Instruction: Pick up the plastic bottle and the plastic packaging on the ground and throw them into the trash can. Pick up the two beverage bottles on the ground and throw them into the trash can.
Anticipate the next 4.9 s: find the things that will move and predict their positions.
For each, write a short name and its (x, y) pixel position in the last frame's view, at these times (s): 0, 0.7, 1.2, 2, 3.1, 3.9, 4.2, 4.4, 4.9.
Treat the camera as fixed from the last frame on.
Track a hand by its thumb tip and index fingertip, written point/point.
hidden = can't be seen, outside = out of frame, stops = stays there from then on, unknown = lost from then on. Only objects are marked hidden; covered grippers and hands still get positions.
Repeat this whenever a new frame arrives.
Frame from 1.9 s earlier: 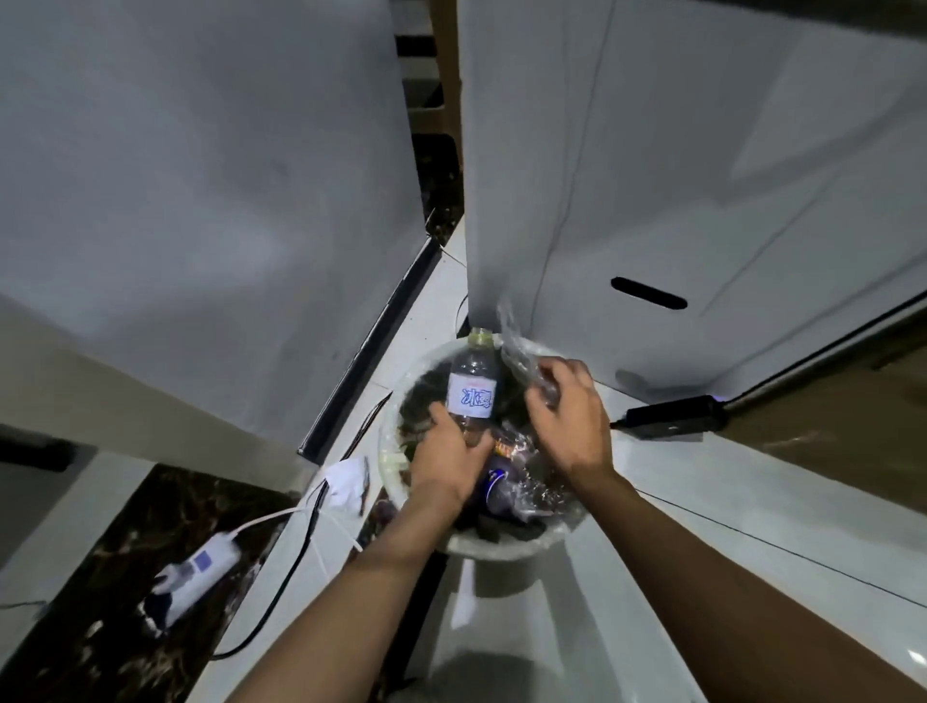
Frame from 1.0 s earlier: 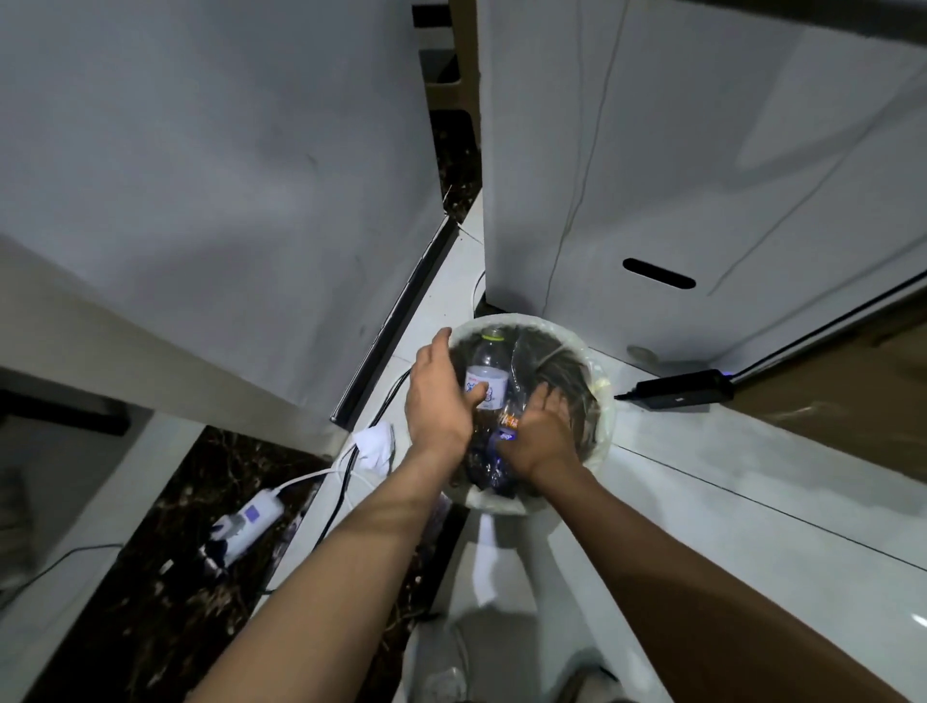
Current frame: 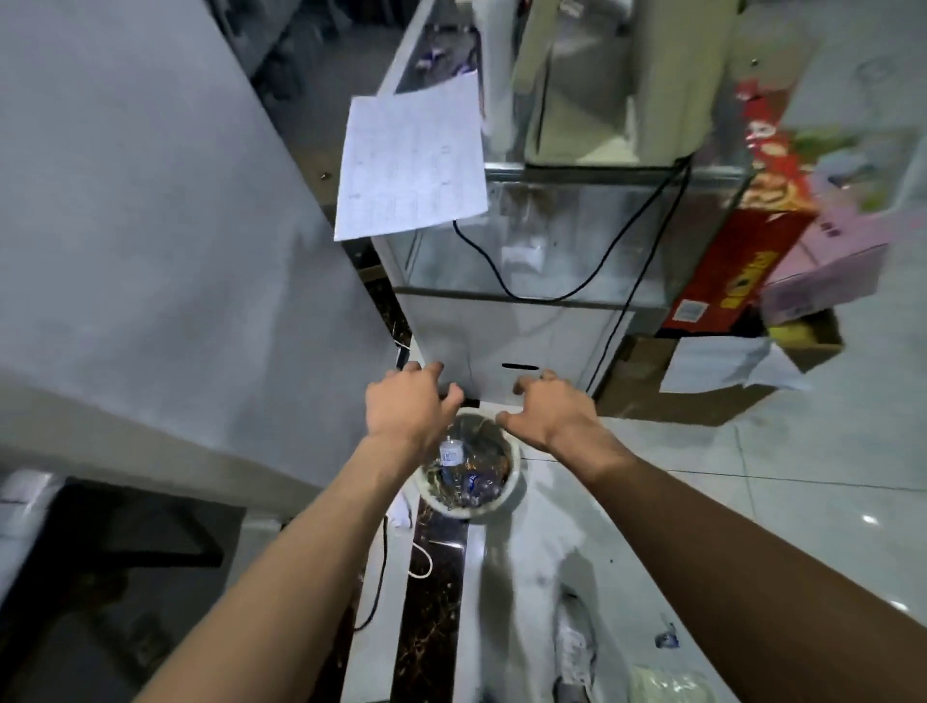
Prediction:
left hand: (450, 381)/(434, 377) outside unknown
right hand: (496, 411)/(517, 388) outside unknown

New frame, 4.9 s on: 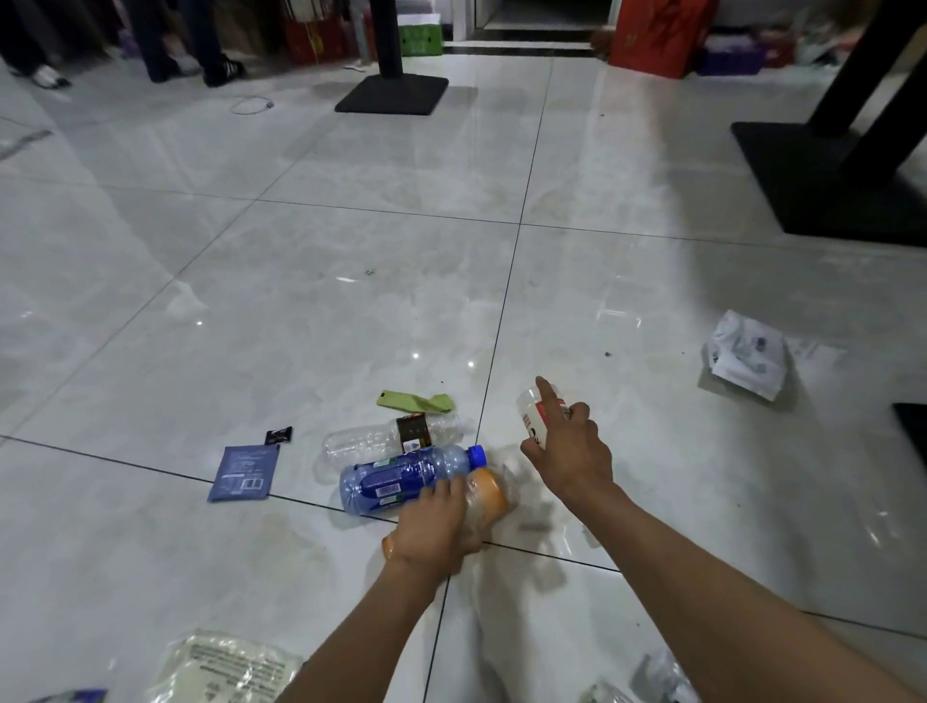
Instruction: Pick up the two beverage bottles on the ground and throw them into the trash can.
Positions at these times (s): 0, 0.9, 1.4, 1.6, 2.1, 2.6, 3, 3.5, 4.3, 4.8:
orange-label drink bottle: (456, 510) outside hidden hidden hidden hidden hidden hidden hidden hidden
left hand: (482, 524)/(456, 478) outside unknown
right hand: (530, 436)/(548, 377) outside unknown

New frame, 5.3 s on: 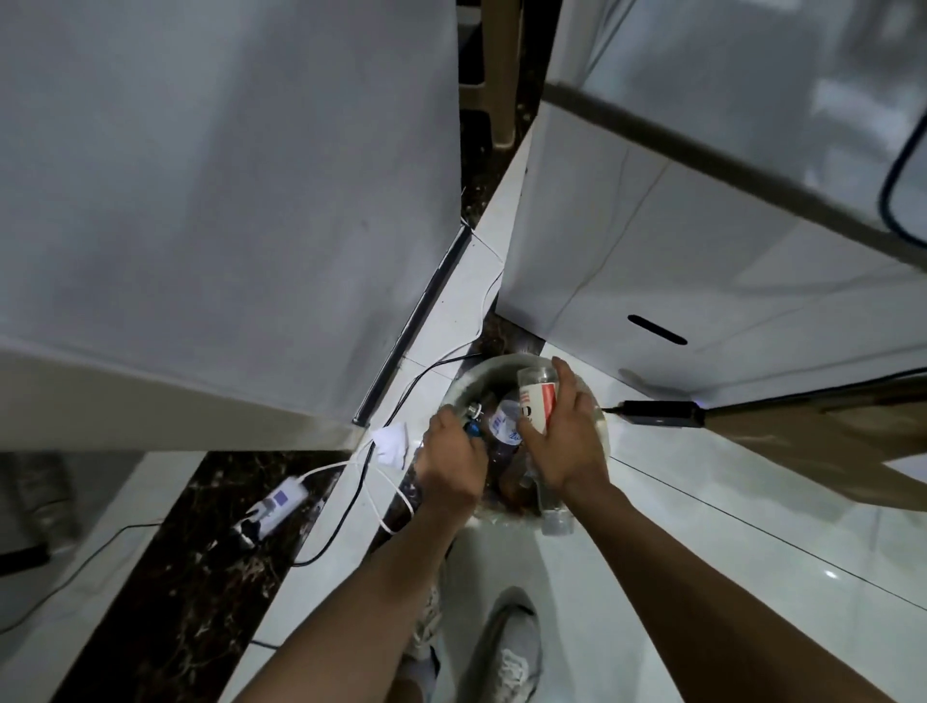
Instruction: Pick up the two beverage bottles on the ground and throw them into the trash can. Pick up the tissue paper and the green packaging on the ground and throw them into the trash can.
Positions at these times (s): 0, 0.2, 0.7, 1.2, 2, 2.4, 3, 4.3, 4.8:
clear bottle with red-white label: (545, 435) (506, 423) (476, 439) (491, 473) (491, 473) hidden hidden hidden hidden
left hand: (473, 434)/(454, 416) (448, 420)/(431, 399) (446, 404)/(438, 374) (492, 385)/(487, 347) outside unknown
right hand: (518, 411)/(564, 356) (484, 400)/(525, 346) (460, 408)/(505, 371) (525, 400)/(550, 368) outside unknown

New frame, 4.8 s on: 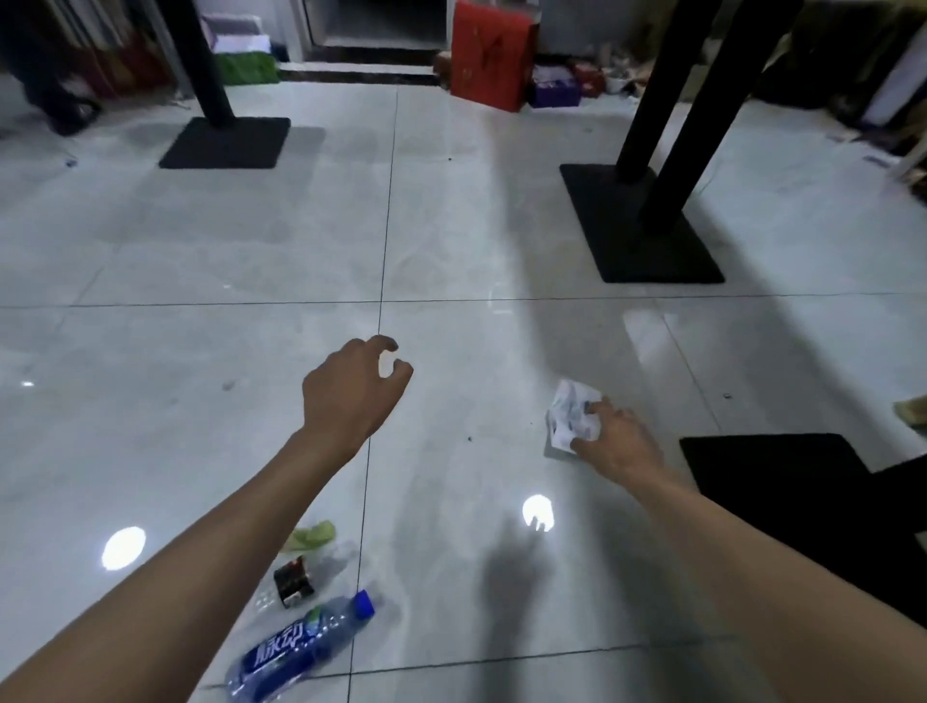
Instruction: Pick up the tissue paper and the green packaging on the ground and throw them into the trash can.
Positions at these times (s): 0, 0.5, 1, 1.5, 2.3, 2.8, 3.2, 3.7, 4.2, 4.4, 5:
crumpled white tissue paper: (574, 415) (569, 408) (562, 429) (494, 457) (444, 482) (440, 453) (412, 330) outside hidden hidden hidden
green wrapper: (309, 536) (309, 536) (309, 536) (309, 536) (302, 528) (305, 475) (274, 368) outside hidden hidden hidden
left hand: (397, 359)/(393, 344) (415, 402)/(412, 388) (359, 420)/(356, 407) (351, 447)/(350, 428) (310, 552)/(317, 510) (318, 493)/(310, 472) (257, 437)/(258, 378) unknown
right hand: (571, 428)/(588, 410) (530, 438)/(566, 396) (537, 445)/(555, 452) (483, 482)/(483, 487) (440, 496)/(441, 502) (433, 470)/(429, 467) (411, 365)/(406, 350) outside unknown

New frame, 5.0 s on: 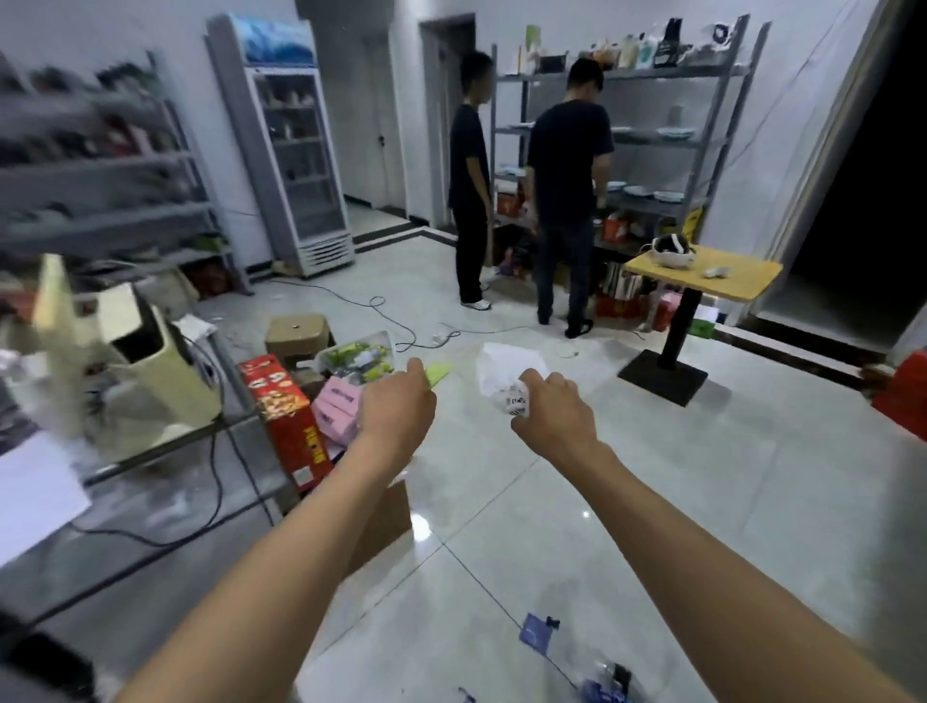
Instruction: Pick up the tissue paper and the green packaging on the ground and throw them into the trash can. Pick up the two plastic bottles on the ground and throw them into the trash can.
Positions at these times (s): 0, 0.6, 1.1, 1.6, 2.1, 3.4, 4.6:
crumpled white tissue paper: (510, 377) (113, 421) (6, 476) (87, 644) outside stops
green wrapper: (427, 375) (47, 442) outside (15, 661) (136, 696) hidden hidden
left hand: (419, 386)/(414, 370) (42, 464)/(34, 454) outside (22, 670)/(1, 675) (140, 702)/(128, 702) (165, 697)/(142, 685) (204, 547)/(194, 545)
right hand: (523, 417)/(526, 384) (168, 447)/(175, 413) (75, 494)/(71, 468) (136, 657)/(131, 631) outside outside/(165, 667) (282, 572)/(296, 547)

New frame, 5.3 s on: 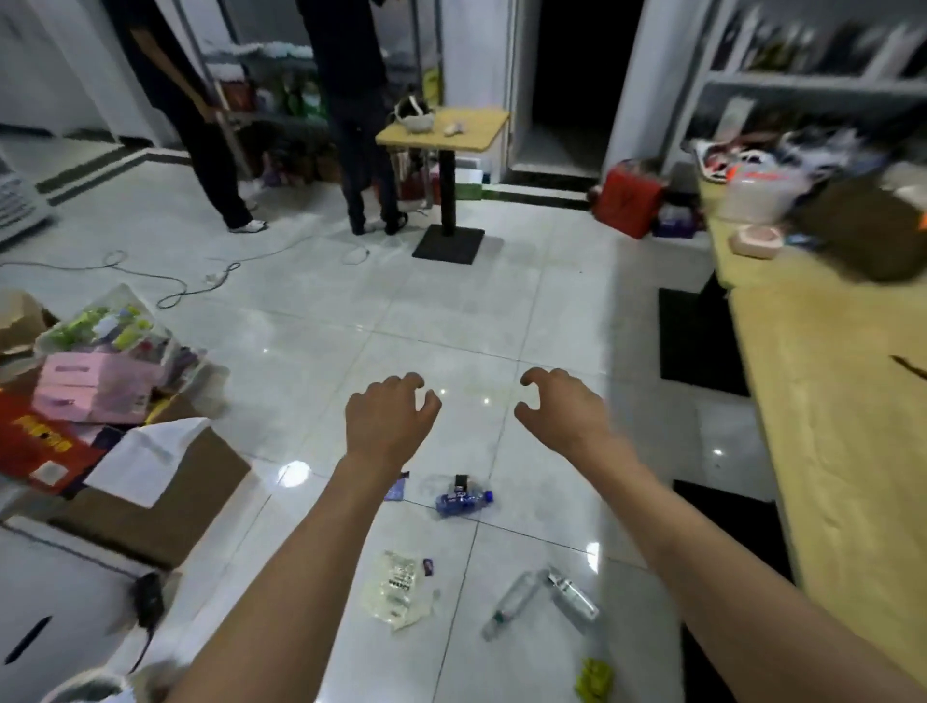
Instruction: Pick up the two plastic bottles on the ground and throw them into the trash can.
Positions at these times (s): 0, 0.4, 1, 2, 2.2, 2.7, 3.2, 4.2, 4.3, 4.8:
clear bottle with dark brown label: (455, 483) (455, 483) (455, 483) (455, 483) (455, 483) (454, 483) (441, 467) (402, 466) (402, 467) (379, 429)
blue drink bottle: (462, 502) (462, 502) (462, 502) (462, 502) (462, 502) (462, 502) (462, 502) (465, 502) (462, 494) (440, 438)
left hand: (428, 390)/(419, 379) (565, 384)/(554, 376) (478, 388)/(476, 378) (421, 455)/(419, 444) (432, 466)/(432, 449) (452, 489)/(453, 470) (445, 477)/(434, 462) (404, 475)/(391, 465) (403, 477)/(390, 467) (380, 439)/(363, 432)
right hand: (520, 401)/(525, 378) (643, 411)/(647, 389) (534, 409)/(541, 394) (459, 469)/(458, 457) (457, 483)/(457, 470) (468, 489)/(469, 479) (460, 489)/(462, 478) (454, 513)/(452, 492) (449, 506)/(451, 486) (423, 450)/(434, 429)

